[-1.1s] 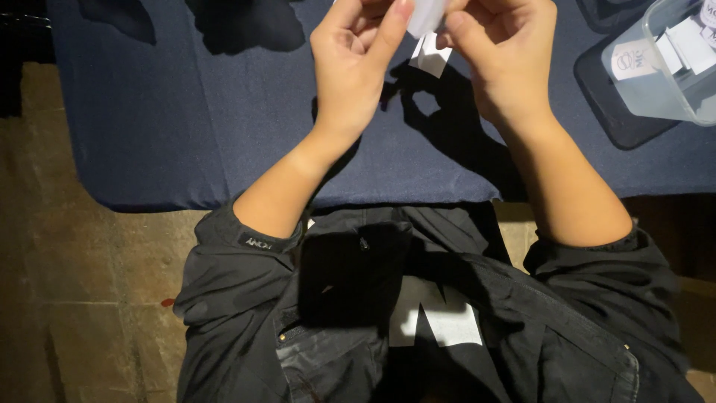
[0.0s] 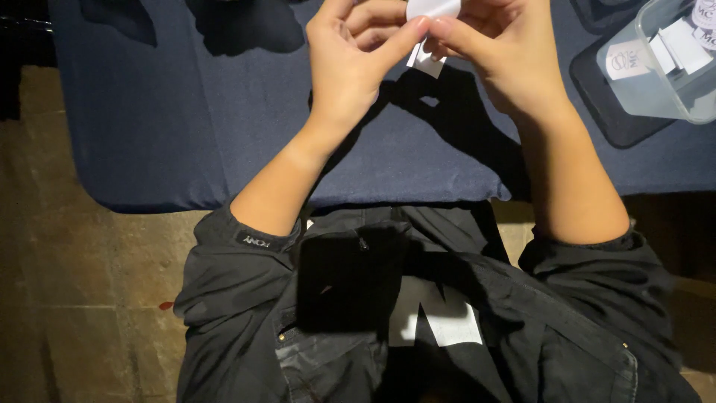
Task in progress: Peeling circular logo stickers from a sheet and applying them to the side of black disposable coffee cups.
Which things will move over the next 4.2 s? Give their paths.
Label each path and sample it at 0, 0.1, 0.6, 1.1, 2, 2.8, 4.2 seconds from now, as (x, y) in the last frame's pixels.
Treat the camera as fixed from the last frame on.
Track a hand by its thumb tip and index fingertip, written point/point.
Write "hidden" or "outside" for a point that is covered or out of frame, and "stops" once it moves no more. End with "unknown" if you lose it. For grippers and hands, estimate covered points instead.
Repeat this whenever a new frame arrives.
round white logo sticker: (433, 9) (433, 10) (437, 15) (478, 45) hidden hidden hidden
round white logo sticker: hidden (374, 47) (374, 47) (376, 40) (426, 18) (433, 6) (440, 9)
left hand: (424, 23)/(401, 5) (426, 23)/(404, 10) (424, 24)/(404, 16) (382, 65)/(372, 33) (425, 35)/(426, 17) (420, 31)/(426, 8) (425, 33)/(433, 22)
right hand: (430, 22)/(442, 17) (429, 22)/(434, 14) (456, 4)/(475, 0) (485, 34)/(489, 21) (437, 23)/(439, 16) (431, 20)/(429, 12) (436, 19)/(440, 21)

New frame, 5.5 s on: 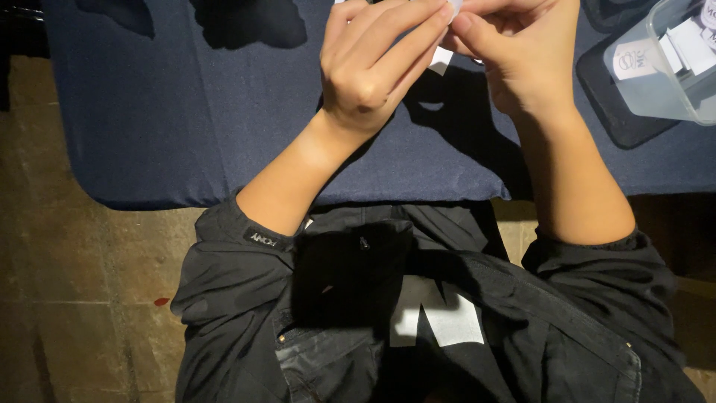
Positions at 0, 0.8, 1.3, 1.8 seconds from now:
round white logo sticker: (453, 7) (449, 12) (438, 7) (441, 16)
left hand: (436, 27)/(445, 13) (426, 12)/(426, 6) (418, 10)/outside (423, 13)/(420, 5)
right hand: (450, 18)/(455, 15) (455, 17)/(463, 10) (458, 4)/outside (449, 10)/outside

